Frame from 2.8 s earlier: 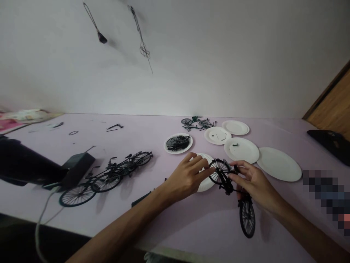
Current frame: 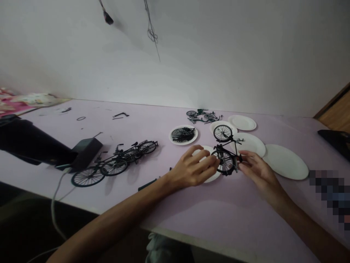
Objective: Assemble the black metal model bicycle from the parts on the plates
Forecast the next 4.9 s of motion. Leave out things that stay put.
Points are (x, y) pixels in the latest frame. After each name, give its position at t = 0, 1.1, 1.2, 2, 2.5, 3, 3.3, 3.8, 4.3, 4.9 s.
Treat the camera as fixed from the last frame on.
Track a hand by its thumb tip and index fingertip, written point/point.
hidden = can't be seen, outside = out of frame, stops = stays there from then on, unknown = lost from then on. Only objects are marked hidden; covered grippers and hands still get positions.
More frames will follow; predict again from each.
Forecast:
black metal model bicycle: (226, 151) (232, 160) (231, 160) (231, 157) (231, 157) (231, 157) (235, 165) (230, 165) (230, 164) (233, 166)
left hand: (216, 165)/(217, 168) (210, 163)/(212, 163) (210, 162)/(211, 163) (229, 173)/(229, 174) (229, 176)/(231, 179) (229, 177)/(228, 178) (232, 194)/(231, 193) (230, 194)/(227, 195) stops
right hand: (239, 162)/(238, 153) (235, 170)/(237, 157) (235, 169)/(239, 156) (232, 171)/(233, 168) (230, 175)/(235, 170) (245, 179)/(240, 177) (246, 183)/(242, 183) (246, 189)/(237, 192) (246, 194)/(236, 195) (261, 174)/(267, 174)

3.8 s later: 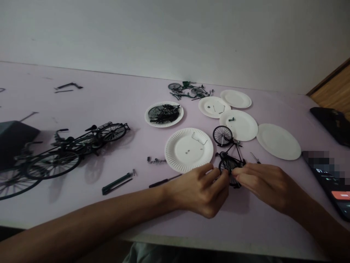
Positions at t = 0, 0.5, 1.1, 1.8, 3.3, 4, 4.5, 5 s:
small black screwdriver: (256, 159) (256, 159) (256, 159) (274, 155) hidden hidden hidden hidden
right hand: (246, 181)/(234, 185) (246, 187)/(233, 186) (260, 159)/(266, 159) (265, 156)/(267, 157) (241, 174)/(236, 160) (236, 175)/(233, 172) (238, 171)/(233, 167) (242, 176)/(231, 165)

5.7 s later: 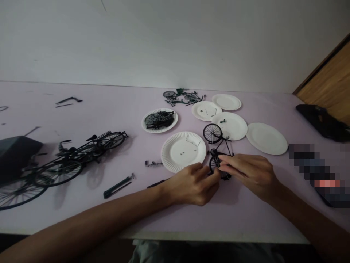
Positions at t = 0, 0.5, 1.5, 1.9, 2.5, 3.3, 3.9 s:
black metal model bicycle: (218, 150) (219, 143) (227, 176) (226, 175) (229, 178) (234, 177) (234, 177)
small black screwdriver: hidden hidden hidden (246, 156) (247, 160) (252, 150) (247, 161)
left hand: (216, 179)/(213, 181) (204, 153)/(204, 151) (211, 158)/(200, 153) (211, 157)/(202, 150) (181, 134)/(181, 133) (191, 150)/(194, 148) (222, 167)/(219, 163)

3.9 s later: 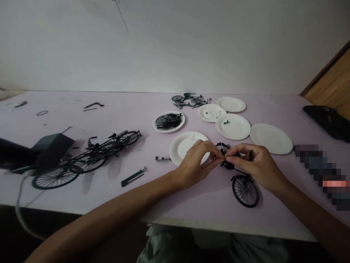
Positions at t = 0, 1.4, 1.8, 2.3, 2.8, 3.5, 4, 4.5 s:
black metal model bicycle: (237, 174) (238, 172) (242, 189) (241, 191) (240, 191) (230, 193) stops
small black screwdriver: (247, 156) (257, 150) (251, 160) (247, 165) (245, 165) (246, 167) (244, 168) (244, 170)
left hand: (223, 161)/(220, 157) (219, 158)/(223, 149) (221, 170)/(228, 166) (220, 169)/(228, 166) (221, 170)/(226, 164) (221, 167)/(224, 164) stops
right hand: (226, 157)/(227, 157) (237, 147)/(241, 147) (234, 158)/(234, 157) (232, 162)/(228, 160) (232, 163)/(228, 161) (232, 165)/(229, 162) (234, 165)/(230, 167) (235, 166)/(231, 169)

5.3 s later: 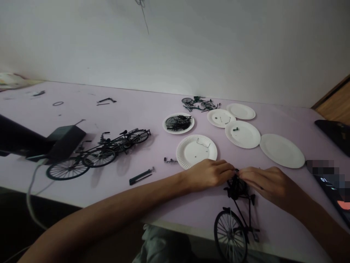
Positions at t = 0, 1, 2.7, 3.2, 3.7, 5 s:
right hand: (250, 180)/(240, 180) (248, 179)/(239, 181) (249, 181)/(239, 185) (243, 183)/(237, 185) unknown

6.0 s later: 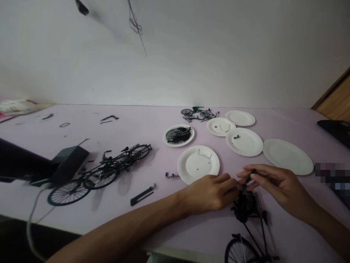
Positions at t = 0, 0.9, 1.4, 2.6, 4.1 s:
right hand: (249, 174)/(242, 171) (241, 177)/(246, 179) (248, 177)/(246, 177) (249, 177)/(241, 173) (245, 180)/(247, 179)

